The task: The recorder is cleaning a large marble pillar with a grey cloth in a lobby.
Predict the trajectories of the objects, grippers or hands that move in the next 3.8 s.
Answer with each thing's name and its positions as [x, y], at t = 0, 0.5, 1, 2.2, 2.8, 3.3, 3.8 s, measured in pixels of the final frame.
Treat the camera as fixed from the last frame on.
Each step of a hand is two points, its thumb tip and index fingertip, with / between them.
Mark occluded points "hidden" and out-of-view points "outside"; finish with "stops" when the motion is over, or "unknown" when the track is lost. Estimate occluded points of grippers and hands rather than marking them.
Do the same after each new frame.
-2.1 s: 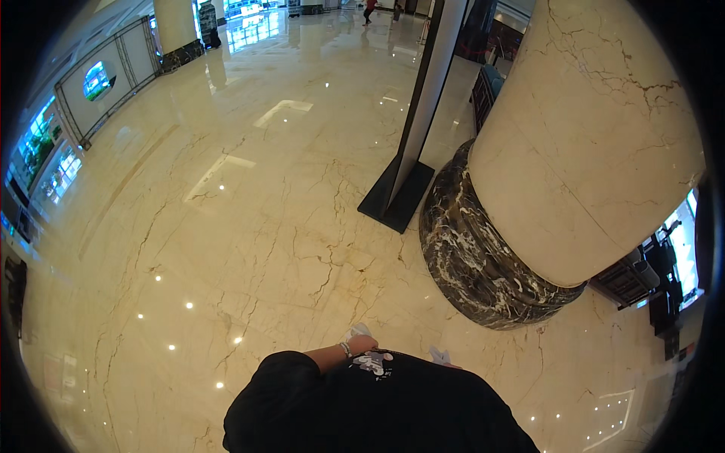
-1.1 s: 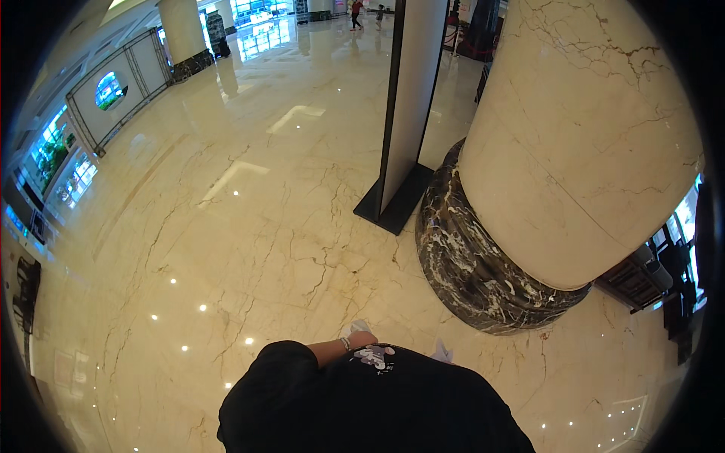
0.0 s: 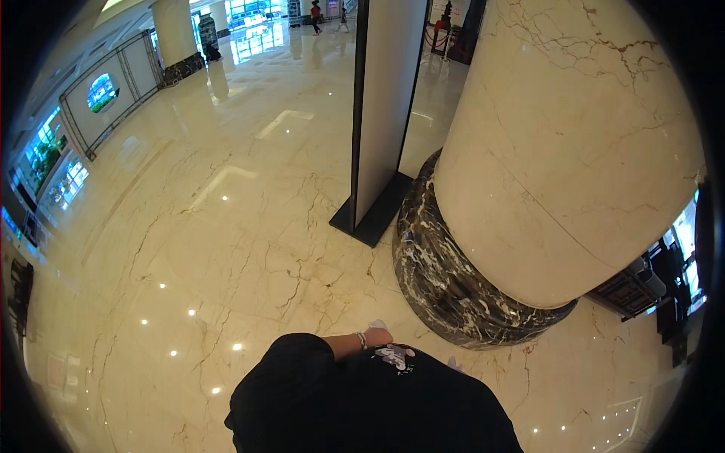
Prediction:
grey cloth: [378, 325] [448, 333] [407, 292] [555, 246] [607, 205] [626, 167] [617, 179]
left hand: [387, 346]/[385, 345] [386, 321]/[381, 320] [423, 311]/[418, 310] [538, 205]/[541, 204] [589, 157]/[596, 153] [620, 112]/[624, 107] [609, 131]/[612, 126]
right hand: [448, 377]/[450, 374] [445, 350]/[447, 349] [476, 342]/[477, 339] [580, 269]/[583, 265] [631, 225]/[639, 221] [659, 179]/[664, 180] [647, 196]/[652, 195]

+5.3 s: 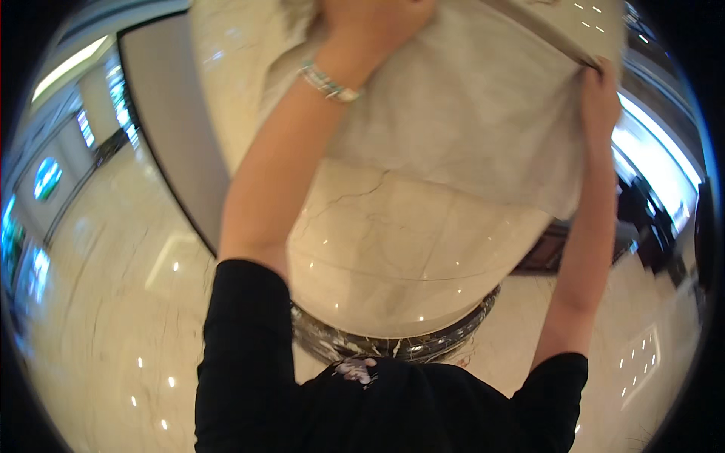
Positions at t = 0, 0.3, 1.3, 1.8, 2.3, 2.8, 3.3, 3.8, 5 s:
grey cloth: [464, 96] [472, 127] [481, 100] [475, 106] [461, 104] [469, 152] [481, 117] stops
left hand: outside [438, 8]/[418, 4] outside outside outside [398, 44]/[385, 33] [372, 1]/outside [358, 4]/outside [410, 18]/[405, 8]
right hand: [597, 70]/[603, 61] [591, 86]/[589, 64] unknown

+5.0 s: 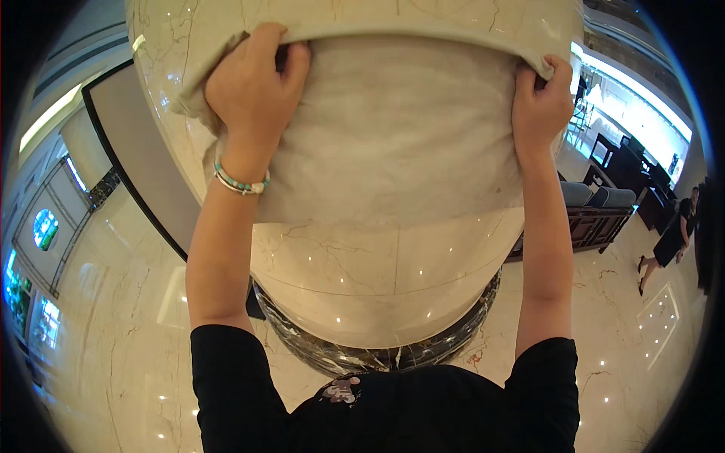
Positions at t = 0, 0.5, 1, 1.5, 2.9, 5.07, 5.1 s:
grey cloth: [397, 125] [402, 138] [397, 82] [399, 128] [393, 143] [391, 168] [391, 163]
left hand: [295, 41]/[285, 33] [296, 52]/[287, 50] outside [285, 55]/[301, 12] [310, 69]/[316, 39] [339, 142]/[311, 91] [340, 140]/[313, 87]
right hand: [521, 63]/[540, 55] [521, 68]/[535, 61] [536, 14]/[550, 6] [526, 80]/[555, 59] [485, 83]/[492, 54] [469, 132]/[490, 83] [471, 123]/[492, 74]

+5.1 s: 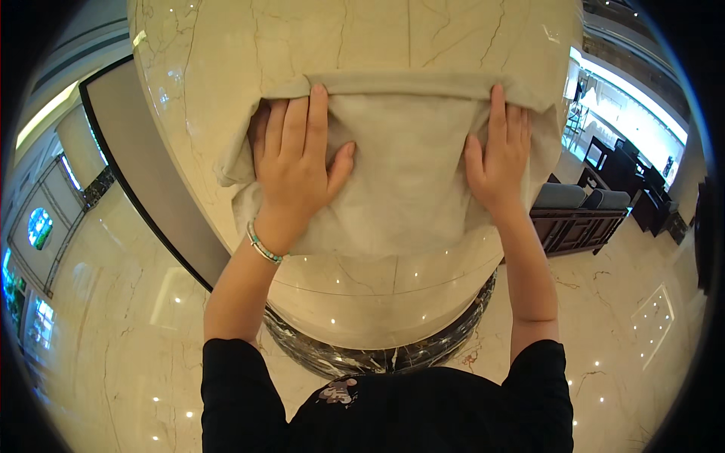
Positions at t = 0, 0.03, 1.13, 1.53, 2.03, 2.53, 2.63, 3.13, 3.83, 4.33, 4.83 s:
grey cloth: [397, 164] [397, 159] [412, 182] [410, 213] [419, 231] [473, 224] [481, 222] [475, 216] [498, 113] [497, 153] [497, 109]
left hand: [345, 138]/[319, 85] [346, 135]/[322, 81] [365, 167]/[339, 116] [372, 198]/[349, 153] [383, 217]/[369, 181] [410, 197]/[390, 165] [416, 203]/[402, 178] [416, 204]/[414, 172] [457, 80]/[463, 29] [456, 109]/[464, 62] [451, 39]/outside
right hand: [473, 131]/[495, 83] [475, 122]/[496, 74] [477, 163]/[503, 120] [469, 196]/[497, 157] [504, 186]/[525, 154] [530, 200]/[539, 172] [521, 204]/[530, 176] [511, 190]/[519, 161] [534, 107]/[551, 76] [529, 139]/[543, 103] [538, 88]/[552, 53]

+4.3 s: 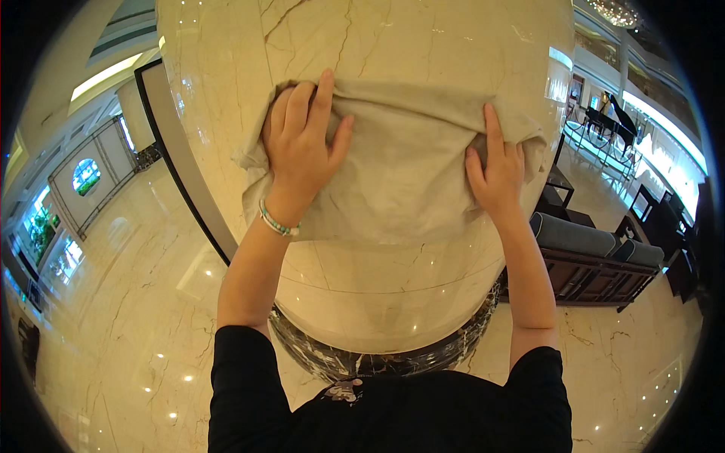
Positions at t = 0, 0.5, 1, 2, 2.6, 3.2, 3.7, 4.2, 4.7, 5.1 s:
grey cloth: [402, 161] [393, 114] [397, 150] [395, 164] [396, 108] [400, 126] [395, 92] [395, 173] [398, 78] [397, 171]
left hand: [346, 119]/[332, 76] [322, 58]/[310, 19] [320, 101]/[325, 81] [328, 145]/[325, 104] [327, 85]/[312, 40] [330, 109]/[315, 58] [331, 83]/[311, 30] [342, 177]/[319, 132] [326, 39]/outside [351, 169]/[319, 122]
right hand: [472, 150]/[486, 106] [480, 89]/[490, 45] [474, 131]/[494, 86] [472, 145]/[494, 100] [478, 89]/[494, 42] [478, 107]/[496, 58] [483, 77]/[497, 32] [468, 167]/[488, 121] [487, 55]/[509, 8] [469, 159]/[491, 118]

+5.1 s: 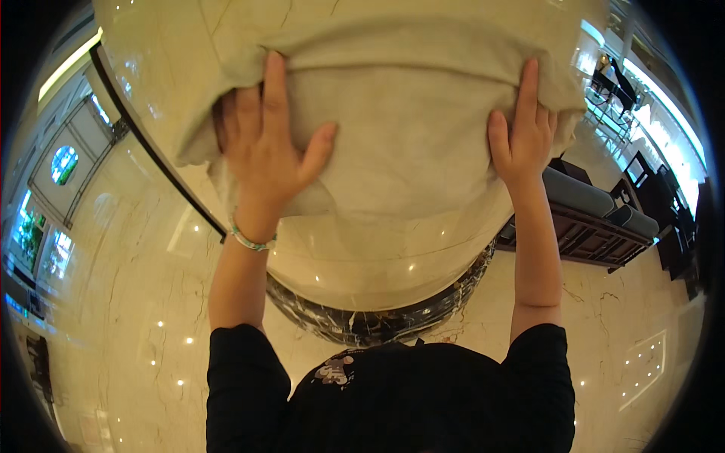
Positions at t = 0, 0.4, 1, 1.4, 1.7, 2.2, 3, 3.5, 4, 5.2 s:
grey cloth: [399, 119] [394, 182] [394, 225] [395, 176] [388, 180] [384, 235] [390, 242] [382, 256] [386, 252] [387, 245]
left hand: [332, 117]/[282, 55] [349, 189]/[303, 142] [354, 227]/[320, 195] [339, 169]/[291, 120] [334, 167]/[281, 123] [348, 231]/[307, 198] [349, 239]/[314, 212] [353, 255]/[318, 230] [354, 245]/[326, 220] [356, 241]/[321, 214]
right hand: [493, 108]/[529, 62] [468, 180]/[503, 142] [450, 218]/[480, 186] [480, 170]/[523, 126] [455, 160]/[502, 123] [431, 230]/[468, 200] [441, 229]/[470, 196] [429, 238]/[464, 216] [429, 236]/[459, 210] [427, 231]/[460, 204]

